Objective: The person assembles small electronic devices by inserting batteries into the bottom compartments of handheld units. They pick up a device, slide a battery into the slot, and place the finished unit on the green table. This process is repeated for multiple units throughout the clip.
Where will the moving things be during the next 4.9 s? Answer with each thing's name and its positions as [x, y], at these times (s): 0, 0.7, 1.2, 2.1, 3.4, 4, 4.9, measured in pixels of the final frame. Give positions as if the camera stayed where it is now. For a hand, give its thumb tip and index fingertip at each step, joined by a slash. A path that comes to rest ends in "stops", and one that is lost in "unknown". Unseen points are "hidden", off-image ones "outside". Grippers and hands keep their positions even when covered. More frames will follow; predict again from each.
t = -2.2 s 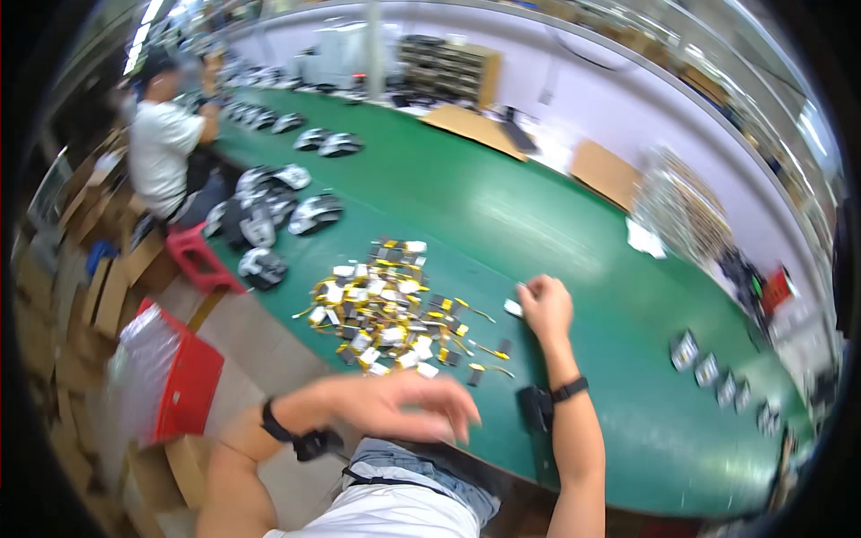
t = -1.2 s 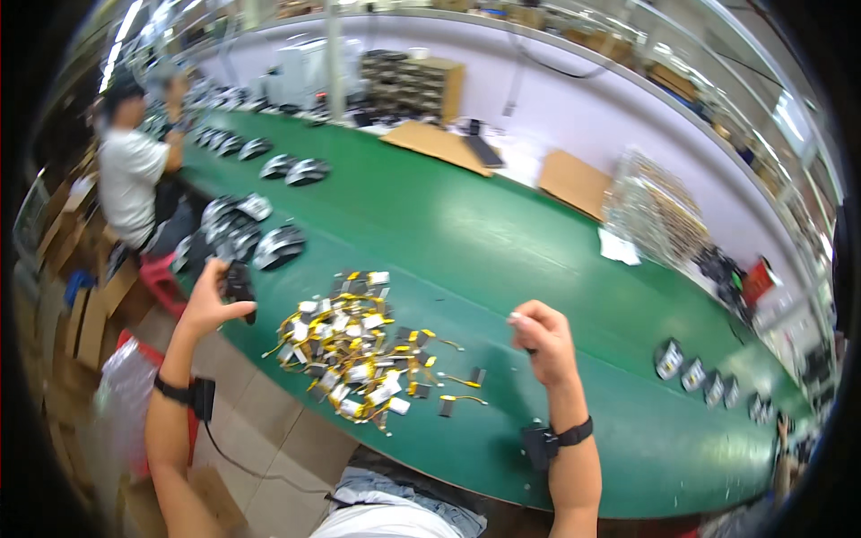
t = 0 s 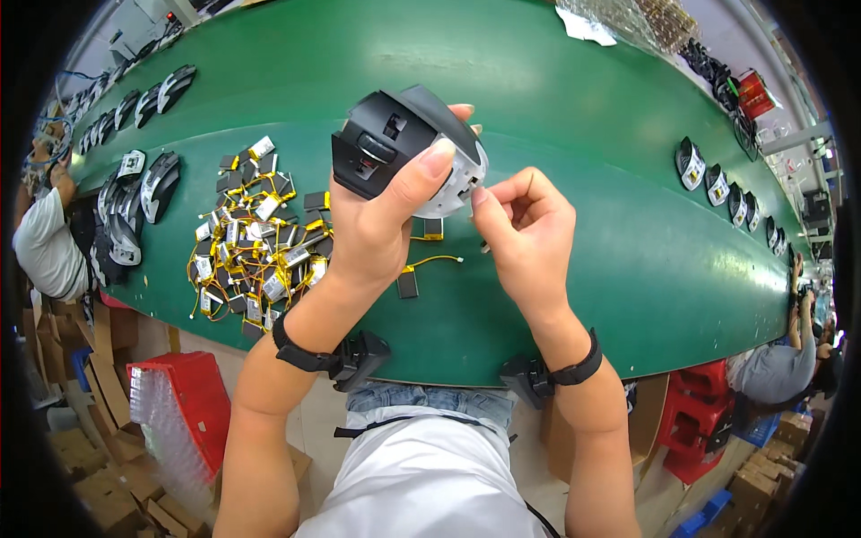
small battery with yellow wire: hidden hidden [491, 255] [490, 243] hidden [452, 192] [477, 183]
left hand: [432, 150]/[442, 110] [445, 151]/[449, 113] [458, 167]/[460, 129] [451, 157]/[460, 131] [405, 120]/[424, 122] [405, 120]/[421, 119] [414, 130]/[441, 114]
right hand: [474, 195]/[487, 205] [472, 185]/[482, 197] [472, 189]/[481, 201] [465, 186]/[462, 188] [475, 192]/[484, 178] [477, 181]/[485, 181] [503, 173]/[514, 178]

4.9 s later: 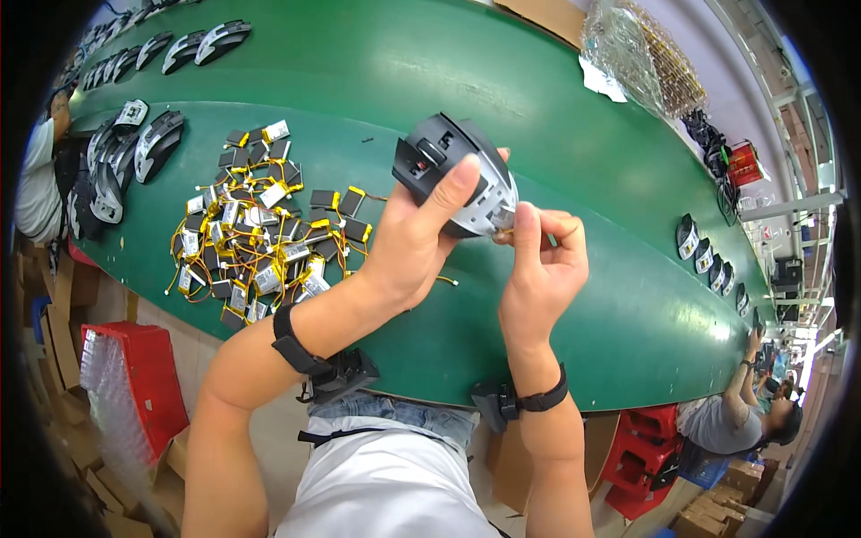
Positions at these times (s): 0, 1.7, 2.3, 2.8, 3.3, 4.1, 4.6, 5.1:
black and silver computer mouse: [455, 175] [464, 195] [456, 188] [444, 189] [425, 157] [527, 115] stops
black and silver computer mouse: [223, 40] [223, 40] [223, 40] [223, 40] [223, 40] [223, 40] [273, 26] outside
small battery with yellow wire: [502, 218] [477, 234] [475, 227] [465, 219] [450, 183] [524, 123] stops
left hand: [458, 155]/[478, 143] [470, 156]/[491, 174] [461, 146]/[476, 169] [438, 140]/[463, 160] [414, 124]/[438, 125] [332, 27]/[314, 8] [290, 56]/[258, 38] [354, 42]/[369, 31]
right hand: [523, 212]/[531, 218] [482, 238]/[503, 232] [486, 238]/[496, 237] [471, 254]/[468, 231] [468, 252]/[463, 236] [412, 255]/[412, 243] [449, 222]/[451, 226] [484, 221]/[475, 221]

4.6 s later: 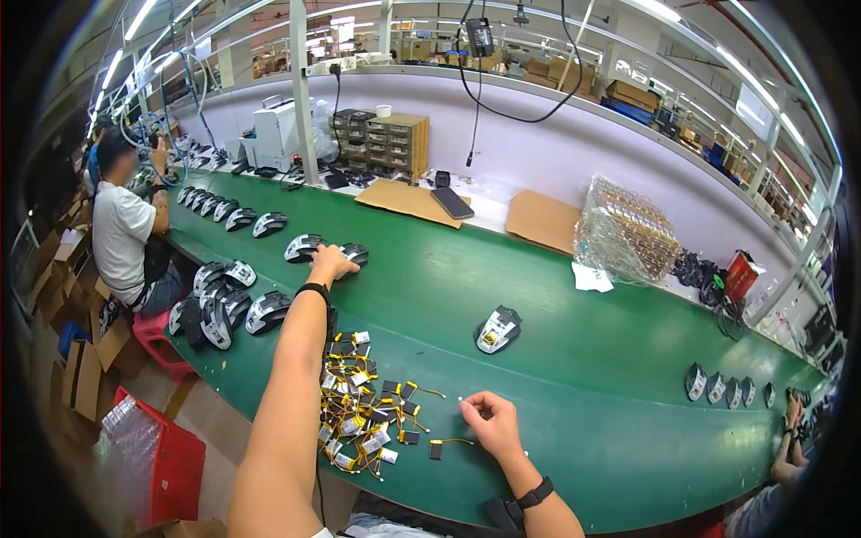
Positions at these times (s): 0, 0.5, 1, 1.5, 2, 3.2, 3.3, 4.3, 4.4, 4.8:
black and silver computer mouse: [350, 254] [410, 304] [464, 380] [446, 390] [447, 391] [447, 395] [447, 394] [451, 384] [455, 383] [460, 387]
left hand: [357, 273]/[333, 250] [407, 306]/[414, 291] [451, 361]/[473, 355] [439, 360]/[458, 354] [439, 365]/[456, 356] [437, 369]/[458, 359] [437, 369]/[457, 360] [427, 374]/[446, 335] [430, 377]/[446, 332] [437, 394]/[442, 339]
right hand: [462, 403]/[465, 406] [482, 400]/[477, 401] [481, 403]/[481, 406] [464, 426]/[467, 421] [455, 428]/[460, 425] [451, 433]/[456, 426] [453, 431]/[457, 423] [452, 426]/[441, 427] stops

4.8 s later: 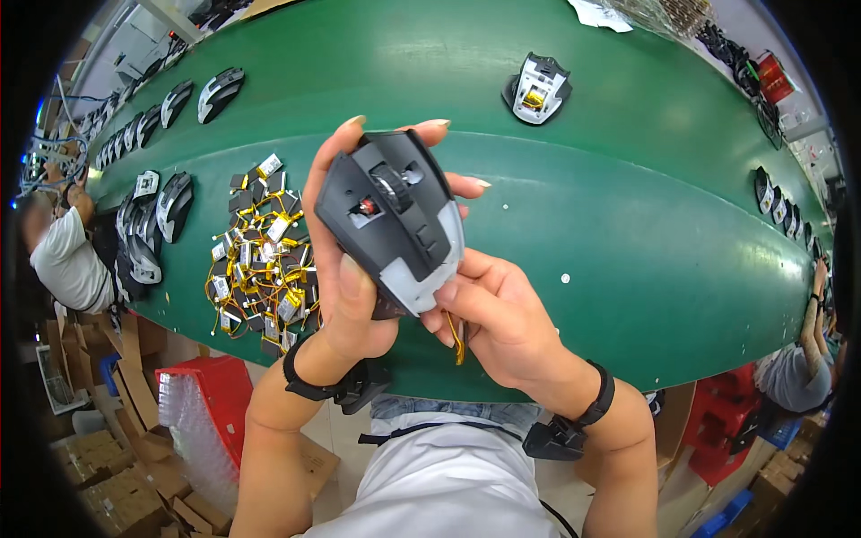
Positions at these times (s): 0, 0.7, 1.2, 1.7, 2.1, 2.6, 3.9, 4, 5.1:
black and silver computer mouse: [393, 222] [392, 196] [419, 214] [409, 203] [432, 211] [422, 207] [390, 200] [394, 200] [362, 95]
small battery with yellow wire: hidden [514, 229] [454, 259] [436, 243] [464, 243] [441, 245] [412, 226] [414, 227] [380, 111]
left hand: [340, 260]/[350, 110] [330, 159]/[387, 111] [371, 170]/[426, 143] [360, 164]/[418, 144] [393, 177]/[430, 134] [376, 162]/[438, 152] [346, 163]/[405, 139] [349, 164]/[407, 141] [316, 54]/[381, 48]
right hand: [438, 280]/[420, 282] [491, 236]/[500, 190] [450, 260]/[445, 203] [452, 266]/[445, 248] [450, 261]/[473, 249] [454, 271]/[456, 262] [448, 287]/[416, 244] [448, 287]/[417, 243] [487, 263]/[492, 239]

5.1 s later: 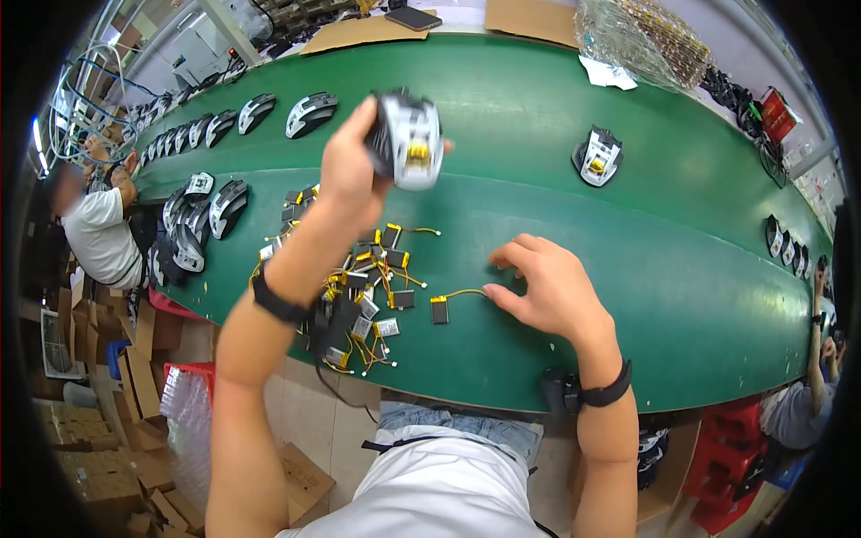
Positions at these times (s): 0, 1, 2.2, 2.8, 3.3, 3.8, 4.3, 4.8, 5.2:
black and silver computer mouse: [406, 139] [520, 147] stops
black and silver computer mouse: [311, 113] [330, 104] [444, 196] [442, 220] [438, 221] [436, 219] [439, 220] [440, 204] [432, 207]
small battery with yellow wire: [418, 152] [515, 159] stops
small battery with yellow wire: [440, 311] [466, 269] hidden hidden hidden hidden hidden hidden [532, 216]
left hand: [372, 102]/[421, 103] [349, 120]/[318, 92] [453, 212]/[459, 180] [474, 258]/[472, 199] [465, 251]/[469, 194] [461, 252]/[468, 195] [459, 253]/[470, 192] [446, 214]/[460, 182] [430, 190]/[453, 185]
right hand: [493, 282]/[498, 262] [478, 258]/[470, 241] [484, 257]/[493, 264] [487, 253]/[500, 262] [487, 245]/[494, 251] [484, 248]/[496, 255] [487, 243]/[495, 234] [485, 247]/[491, 236] [533, 223]/[522, 200]

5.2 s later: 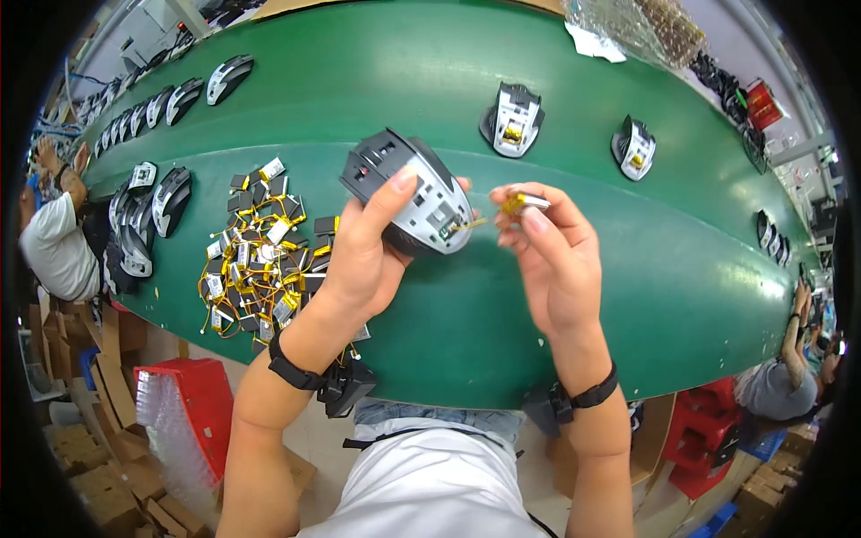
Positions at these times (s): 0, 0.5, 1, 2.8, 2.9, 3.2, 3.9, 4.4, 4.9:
black and silver computer mouse: [408, 192] [414, 205] [421, 210] [414, 193] [416, 197] [393, 159] [441, 112] stops
black and silver computer mouse: [229, 78] [229, 78] [229, 78] [229, 78] [229, 78] [229, 78] [229, 78] [262, 63] [272, 61]
small battery with yellow wire: [527, 203] [450, 234] [446, 251] [445, 223] [443, 229] [420, 193] [437, 129] stops
small battery with yellow wire: hidden hidden hidden hidden hidden hidden [450, 245] [466, 255] [473, 255]
left hand: [406, 171]/[431, 163] [402, 173]/[443, 180] [411, 173]/[444, 189] [398, 156]/[439, 168] [402, 157]/[440, 170] [383, 126]/[419, 133] [395, 63]/[369, 56] [287, 92]/[254, 68] [296, 78]/[256, 68]
right hand: [532, 214]/[517, 184] [454, 254]/[451, 210] [452, 271]/[447, 235] [479, 267]/[460, 232] [475, 266]/[458, 236] [469, 261]/[457, 242] [493, 222]/[487, 203] [480, 212]/[480, 191] [466, 225]/[463, 217]

